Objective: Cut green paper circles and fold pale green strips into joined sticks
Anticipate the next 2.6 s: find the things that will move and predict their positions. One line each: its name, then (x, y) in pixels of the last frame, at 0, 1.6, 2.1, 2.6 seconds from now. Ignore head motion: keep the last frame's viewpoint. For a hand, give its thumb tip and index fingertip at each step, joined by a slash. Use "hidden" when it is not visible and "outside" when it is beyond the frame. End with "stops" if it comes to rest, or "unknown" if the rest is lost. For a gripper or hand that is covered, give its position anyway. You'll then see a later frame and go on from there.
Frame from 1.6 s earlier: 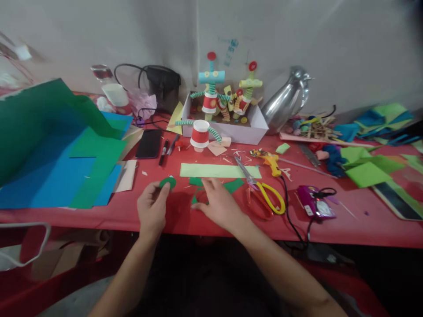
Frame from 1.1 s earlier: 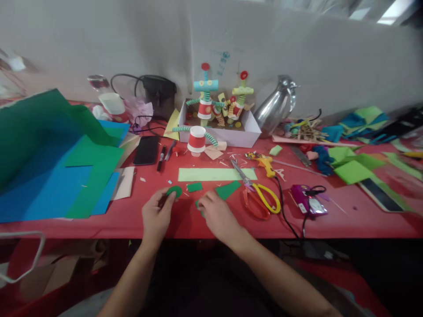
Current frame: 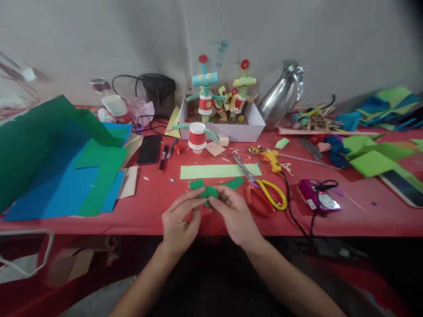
green paper circle: (209, 195) (206, 185) (206, 188) (205, 189)
scissors with red and yellow handles: (254, 182) hidden (228, 218) (227, 220)
left hand: (199, 203)/(204, 196) (209, 187)/(203, 191) (210, 188)/(206, 192) (208, 191)/(200, 194)

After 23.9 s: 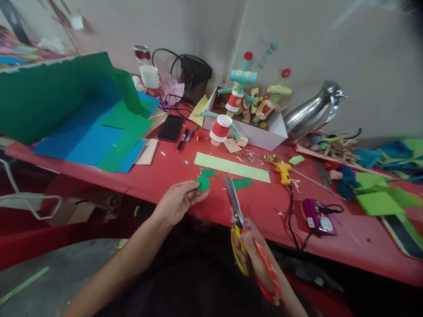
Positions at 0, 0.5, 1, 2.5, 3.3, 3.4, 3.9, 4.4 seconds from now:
green paper circle: (203, 183) (200, 181) (212, 174) (218, 151) (223, 149) (223, 150) (224, 152) (221, 154)
scissors with red and yellow handles: (241, 224) (258, 211) (272, 200) (263, 179) stops
large green paper offcut: (242, 183) (242, 183) (242, 183) (223, 156) (234, 150) stops
left hand: (200, 184)/(201, 184) (196, 180)/(195, 181) (209, 177)/(209, 174) (219, 151)/(216, 149) (225, 147)/(220, 148) (225, 148)/(220, 150) (218, 143)/(219, 150) (223, 153)/(220, 155)

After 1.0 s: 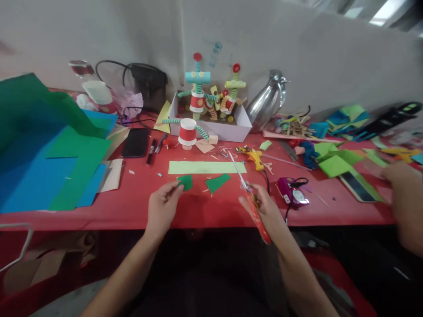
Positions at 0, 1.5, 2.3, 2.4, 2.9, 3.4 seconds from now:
green paper circle: (186, 183) (187, 159) (191, 156) (191, 157) (194, 158) (192, 160)
scissors with red and yellow handles: (249, 192) (239, 173) stops
large green paper offcut: (217, 182) (193, 162) (202, 153) stops
left hand: (184, 187)/(183, 184) (187, 158)/(185, 156) (192, 153)/(188, 155) (192, 154)/(189, 156) (184, 150)/(188, 157) (193, 159)/(191, 161)
right hand: (240, 195)/(245, 184) (196, 158)/(189, 155) (198, 156)/(199, 155) (197, 156)/(198, 157) stops

